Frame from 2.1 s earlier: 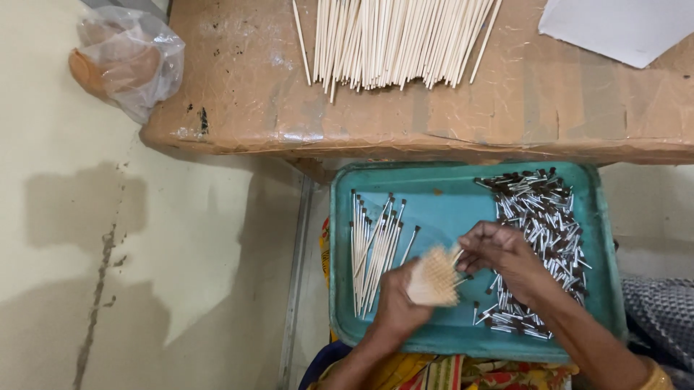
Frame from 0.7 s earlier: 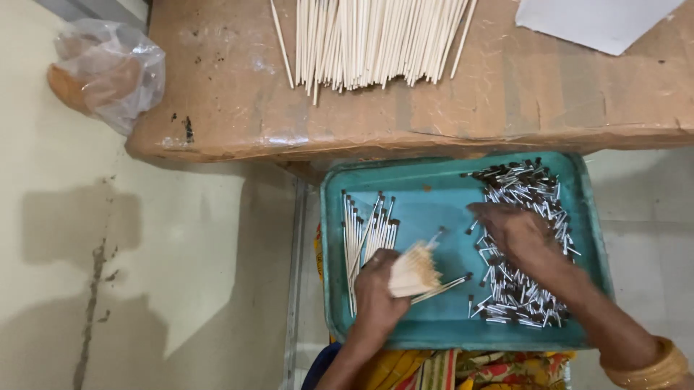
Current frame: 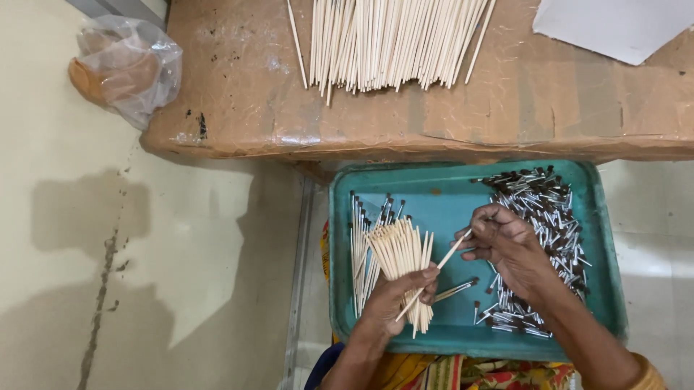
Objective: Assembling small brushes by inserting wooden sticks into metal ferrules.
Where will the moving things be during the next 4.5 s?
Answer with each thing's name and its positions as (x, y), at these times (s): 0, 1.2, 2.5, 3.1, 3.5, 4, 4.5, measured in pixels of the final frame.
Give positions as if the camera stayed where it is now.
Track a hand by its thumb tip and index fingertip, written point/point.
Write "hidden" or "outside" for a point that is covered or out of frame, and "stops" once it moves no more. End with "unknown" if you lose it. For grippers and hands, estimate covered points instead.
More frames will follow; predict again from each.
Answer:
bundle of wooden sticks: (404, 269) (425, 284) (440, 283) (395, 271) (405, 272) (408, 266) (445, 298)
wooden stick: (432, 277) (483, 270) (483, 270) hidden hidden hidden hidden
wooden stick: hidden hidden hidden hidden hidden (431, 280) (454, 268)
left hand: (430, 273)/(431, 267) (412, 301)/(409, 285) (430, 288)/(430, 270) (421, 286)/(416, 273) (414, 288)/(409, 268) (435, 270)/(434, 259) (441, 295)/(441, 282)
right hand: (479, 222)/(472, 224) (513, 211)/(511, 209) (478, 266)/(476, 267) (442, 276)/(436, 262) (477, 223)/(473, 215) (483, 226)/(477, 229) (467, 250)/(467, 260)

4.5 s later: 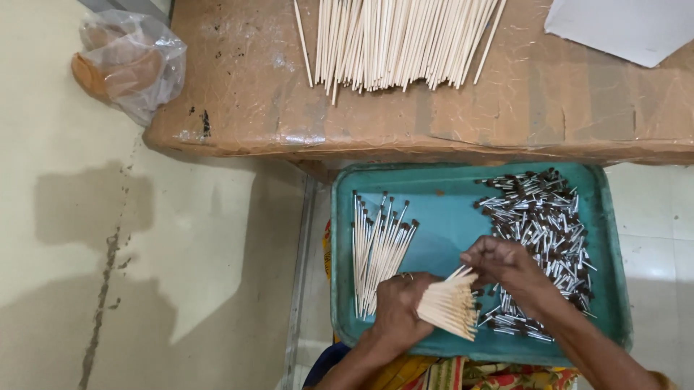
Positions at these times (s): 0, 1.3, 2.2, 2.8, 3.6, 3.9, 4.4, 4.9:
bundle of wooden sticks: (446, 304) (421, 271) (390, 271) (416, 266) (396, 270) (406, 271) (429, 280) (394, 276)
wooden stick: hidden hidden hidden hidden (428, 273) (437, 280) (457, 269) (429, 287)
metal ferrule with bristles: hidden hidden hidden hidden (461, 233) (471, 246) (472, 255) (457, 252)
left hand: (442, 301)/(442, 288) (450, 280)/(447, 269) (416, 281)/(408, 269) (447, 280)/(439, 270) (423, 274)/(422, 269) (436, 276)/(435, 268) (439, 300)/(442, 278) (414, 290)/(409, 288)
right hand: (468, 255)/(469, 266) (497, 237)/(497, 244) (480, 201)/(485, 191) (477, 242)/(478, 244) (472, 224)/(467, 226) (481, 233)/(478, 238) (478, 247)/(474, 254) (494, 214)/(495, 198)

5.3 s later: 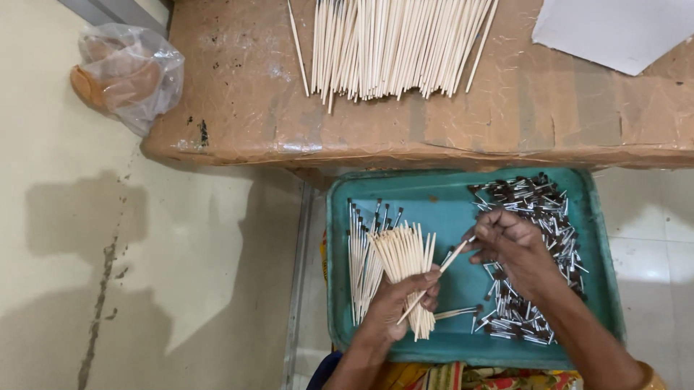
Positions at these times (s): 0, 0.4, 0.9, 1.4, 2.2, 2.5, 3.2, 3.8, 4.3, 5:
bundle of wooden sticks: (408, 272) (425, 284) (386, 279) (416, 272) (390, 278) (415, 273) (424, 278) (430, 271) (446, 300) (387, 282)
wooden stick: (433, 282) (454, 271) (424, 288) hidden hidden hidden hidden hidden hidden hidden
wooden stick: hidden hidden hidden hidden hidden (437, 286) (448, 293) (462, 275) (461, 271) (437, 288)
metal ferrule with bristles: (472, 239) (468, 257) (450, 253) (450, 253) hidden hidden hidden hidden hidden hidden
metal ferrule with bristles: hidden hidden hidden (476, 243) (453, 257) hidden hidden hidden hidden hidden
metal ferrule with bristles: hidden hidden hidden hidden hidden (499, 226) (483, 255) (482, 256) (473, 258) (461, 262)
left hand: (431, 277)/(434, 269) (441, 296)/(438, 277) (407, 294)/(402, 288) (442, 278)/(442, 270) (411, 293)/(405, 289) (443, 282)/(439, 270) (448, 288)/(453, 279) (453, 286)/(443, 278) (440, 309)/(441, 289) (414, 290)/(409, 280)
right hand: (481, 228)/(475, 231) (473, 242)/(473, 251) (487, 217)/(486, 195) (489, 229)/(483, 232) (493, 211)/(488, 194) (488, 233)/(486, 225) (492, 241)/(483, 248) (482, 255)/(477, 261) (474, 251)/(471, 256) (498, 206)/(498, 193)

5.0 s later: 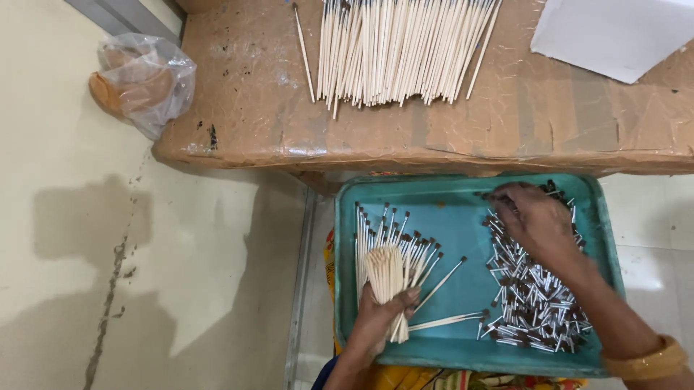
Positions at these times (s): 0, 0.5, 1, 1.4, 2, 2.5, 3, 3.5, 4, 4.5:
bundle of wooden sticks: (387, 283) (418, 279) (402, 290) (400, 276) (417, 276) (409, 295) (407, 275) (418, 277) (401, 296) (405, 275)
wooden stick: hidden (444, 294) (434, 281) hidden hidden hidden hidden hidden hidden hidden
wooden stick: hidden hidden hidden hidden (460, 276) (439, 277) hidden hidden hidden hidden
wooden stick: hidden hidden hidden hidden hidden hidden (430, 286) (454, 279) (442, 304) (442, 304)
left hand: (414, 290)/(408, 281) (445, 286)/(443, 280) (418, 302)/(408, 291) (427, 286)/(422, 278) (449, 289)/(445, 280) (418, 305)/(414, 286) (432, 279)/(433, 273) (447, 284)/(446, 281) (415, 307)/(409, 292) (434, 283)/(429, 274)
right hand: (496, 208)/(497, 195) (486, 243)/(487, 247) (506, 227)/(503, 223) (503, 217)/(498, 206) (488, 241)/(489, 248) (486, 227)/(483, 224) (485, 223)/(480, 218) (480, 249)/(479, 255) (498, 224)/(499, 217) (494, 218)/(490, 209)

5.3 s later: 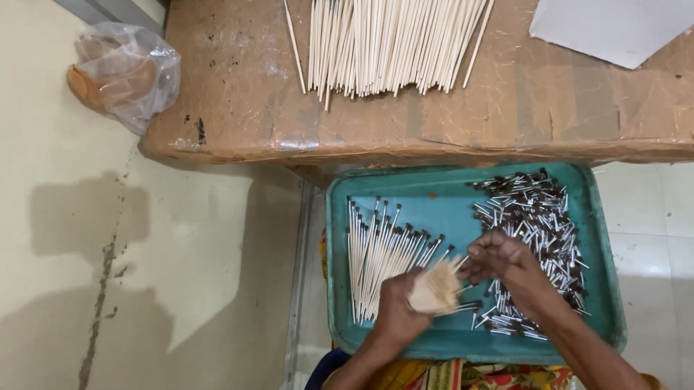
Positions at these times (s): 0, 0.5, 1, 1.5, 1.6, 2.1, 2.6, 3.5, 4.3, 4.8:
bundle of wooden sticks: (434, 290) (392, 272) (399, 266) (418, 271) (435, 293) (393, 274) (412, 267) (402, 266) (412, 287) (397, 271)
wooden stick: (458, 265) (436, 281) hidden hidden hidden hidden hidden hidden hidden hidden
wooden stick: hidden hidden (421, 278) (447, 267) (448, 262) hidden hidden hidden hidden hidden
left hand: (439, 303)/(438, 281) (412, 283)/(409, 280) (426, 274)/(424, 261) (441, 281)/(438, 275) (427, 294)/(425, 279) (418, 280)/(415, 266) (440, 272)/(439, 266) (431, 272)/(431, 264) (417, 297)/(421, 278) (426, 276)/(424, 273)
right hand: (476, 251)/(472, 257) (474, 210)/(474, 202) (482, 213)/(482, 207) (465, 238)/(466, 243) (461, 240)/(460, 246) (475, 196)/(481, 188) (475, 235)/(472, 240) (482, 203)/(484, 194) (468, 228)/(472, 218) (477, 217)/(477, 211)

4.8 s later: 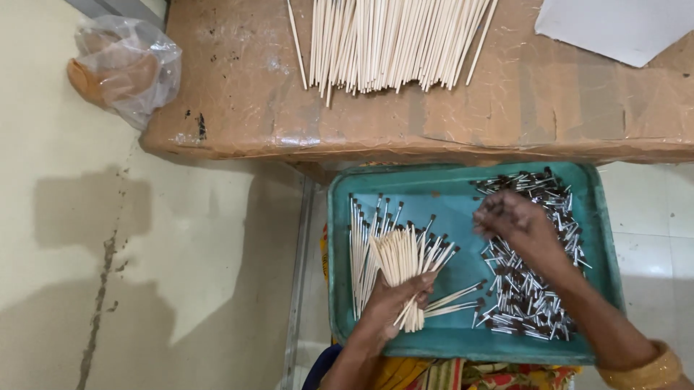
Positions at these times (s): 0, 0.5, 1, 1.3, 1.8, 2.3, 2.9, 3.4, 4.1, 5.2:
bundle of wooden sticks: (400, 270) (420, 268) (386, 278) (383, 269) (405, 268) (404, 290) (410, 272) (450, 301) (405, 289) (437, 291)
wooden stick: hidden (455, 267) (433, 291) (433, 291) hidden hidden hidden hidden hidden hidden
wooden stick: hidden hidden hidden hidden hidden hidden (436, 281) (454, 266) hidden hidden
metal ferrule with bristles: hidden hidden hidden (475, 191) (472, 237) hidden hidden hidden hidden hidden
metal ferrule with bristles: hidden hidden hidden hidden hidden hidden (470, 235) (466, 251) hidden hidden
left hand: (429, 276)/(427, 273) (444, 280)/(441, 276) (403, 285)/(401, 277) (412, 276)/(408, 265) (432, 272)/(434, 267) (423, 296)/(417, 284) (433, 277)/(437, 269) (454, 295)/(443, 280) (420, 298)/(409, 281) (431, 295)/(430, 275)
right hand: (482, 217)/(481, 211) (473, 242)/(474, 247) (484, 203)/(482, 199) (481, 197)/(482, 188) (483, 226)/(481, 229) (471, 209)/(478, 200) (481, 224)/(477, 225) (471, 242)/(472, 246) (471, 209)/(478, 205) (459, 236)/(456, 243)

